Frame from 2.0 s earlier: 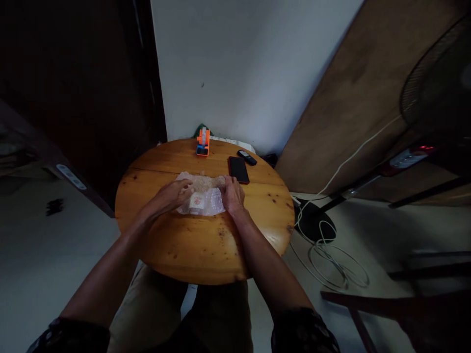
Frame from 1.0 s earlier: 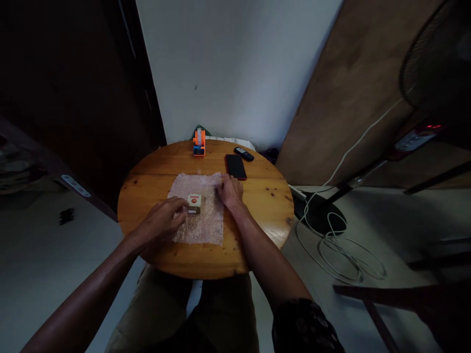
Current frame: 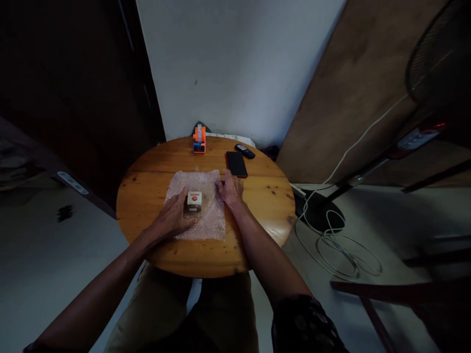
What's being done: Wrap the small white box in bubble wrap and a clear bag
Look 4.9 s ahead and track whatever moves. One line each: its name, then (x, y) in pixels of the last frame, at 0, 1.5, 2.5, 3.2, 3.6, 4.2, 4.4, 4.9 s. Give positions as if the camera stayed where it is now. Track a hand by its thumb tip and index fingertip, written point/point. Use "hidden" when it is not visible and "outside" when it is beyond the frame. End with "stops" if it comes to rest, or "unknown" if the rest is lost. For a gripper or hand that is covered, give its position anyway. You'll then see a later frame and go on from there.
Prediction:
small white box: (194, 201) (195, 199) (241, 189) (247, 193) stops
left hand: (195, 218)/(190, 187) (199, 215)/(193, 185) (204, 225)/(202, 199) (197, 221)/(201, 199) (203, 226)/(202, 198) (200, 215)/(199, 200) stops
right hand: (219, 181)/(222, 171) (192, 201)/(184, 184) (238, 195)/(239, 181) (175, 210)/(174, 202) (205, 197)/(206, 191) (205, 199)/(208, 192) (205, 197)/(210, 191) (209, 195)/(211, 188)

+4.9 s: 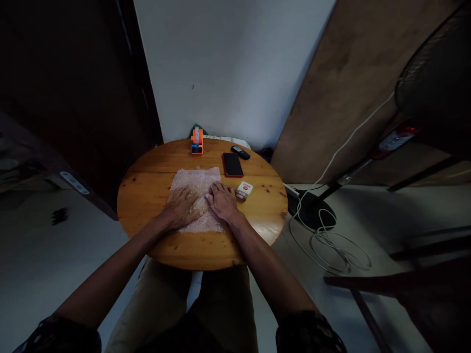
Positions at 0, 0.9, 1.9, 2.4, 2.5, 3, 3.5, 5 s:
small white box: (244, 190) hidden (199, 189) (199, 195) stops
left hand: (201, 212)/(199, 196) (216, 230)/(214, 206) (216, 228)/(215, 205) (192, 216)/(189, 194) stops
right hand: (207, 193)/(209, 187) (223, 190)/(222, 176) (200, 193)/(201, 185) (199, 201)/(198, 186) stops

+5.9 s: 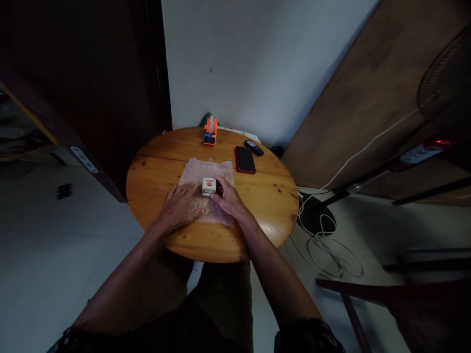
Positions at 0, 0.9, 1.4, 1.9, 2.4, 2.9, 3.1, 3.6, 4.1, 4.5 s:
bubble wrap sheet: (206, 193) (206, 190) (207, 182) (210, 180) (214, 183) (214, 184) (214, 183) (213, 185) (215, 185) (213, 180)
left hand: (201, 208)/(201, 184) (195, 223)/(200, 199) (200, 196)/(201, 196) (203, 185)/(203, 185) (206, 183)/(201, 185) (207, 185)/(201, 187) (208, 185)/(201, 186) (207, 186)/(203, 186) (206, 186)/(204, 184) (208, 185)/(207, 182)
right hand: (212, 195)/(210, 176) (217, 218)/(208, 215) (219, 205)/(216, 196) (226, 186)/(231, 192) (226, 188)/(232, 195) (228, 191)/(235, 199) (231, 172)/(231, 185) (218, 182)/(217, 188) (222, 188)/(221, 187) (213, 193)/(209, 190)

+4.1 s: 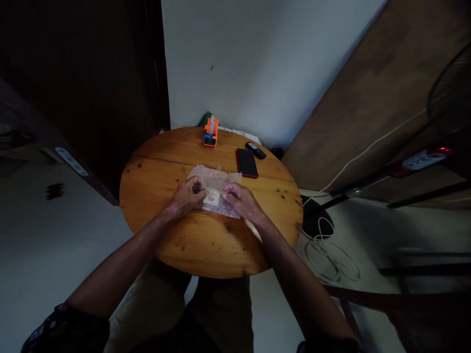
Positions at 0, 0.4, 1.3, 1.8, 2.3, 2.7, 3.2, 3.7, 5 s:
bubble wrap sheet: (215, 191) (213, 186) (203, 187) (201, 186) (208, 185) (213, 186) (221, 191) (223, 193) (211, 188)
left hand: (206, 192)/(203, 190) (207, 191)/(206, 187) (181, 190)/(177, 185) (180, 195)/(175, 197) (206, 189)/(199, 189) (206, 194)/(210, 194) (209, 199)/(210, 200) (211, 198)/(213, 201) (215, 200)/(218, 193)
right hand: (222, 194)/(221, 192) (213, 201)/(208, 196) (203, 201)/(202, 198) (202, 202)/(201, 198) (202, 202)/(203, 187) (209, 204)/(207, 185) (227, 197)/(225, 188) (232, 200)/(239, 191) (214, 189)/(214, 182)

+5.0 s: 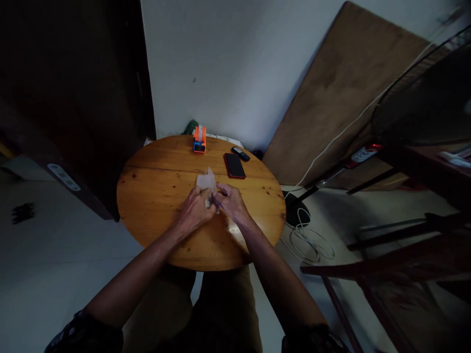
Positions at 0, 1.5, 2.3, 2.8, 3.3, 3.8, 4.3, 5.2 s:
bubble wrap sheet: (208, 191) (208, 194) (208, 193) (208, 192) (209, 192) (209, 197) (210, 206) (210, 204)
left hand: (213, 202)/(214, 195) (208, 203)/(213, 197) (208, 203)/(216, 196) (207, 203)/(213, 195) (206, 203)/(210, 195) (205, 200)/(200, 182) (202, 204)/(208, 201) (208, 206)/(209, 200)
right hand: (211, 192)/(210, 186) (221, 189)/(216, 177) (207, 183)/(210, 182) (207, 182)/(208, 180) (209, 183)/(208, 180) (213, 195)/(210, 193) (213, 206)/(207, 204) (214, 202)/(212, 204)

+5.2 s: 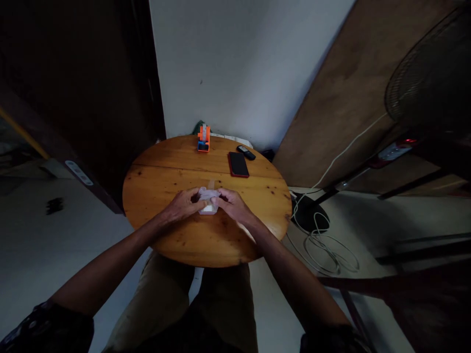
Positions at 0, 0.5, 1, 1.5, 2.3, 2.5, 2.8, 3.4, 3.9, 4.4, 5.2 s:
left hand: (206, 202)/(207, 197) (210, 192)/(209, 184) (211, 192)/(208, 182) (210, 194)/(204, 177) (207, 188)/(204, 177) (205, 191)/(203, 175) (206, 191)/(204, 176) (207, 189)/(205, 185) (207, 190)/(205, 187) stops
right hand: (212, 199)/(210, 201) (211, 185)/(210, 189) (209, 191)/(208, 190) (209, 181)/(210, 188) (208, 185)/(202, 187) (208, 185)/(201, 186) (207, 184)/(202, 185) (208, 188)/(203, 190) stops

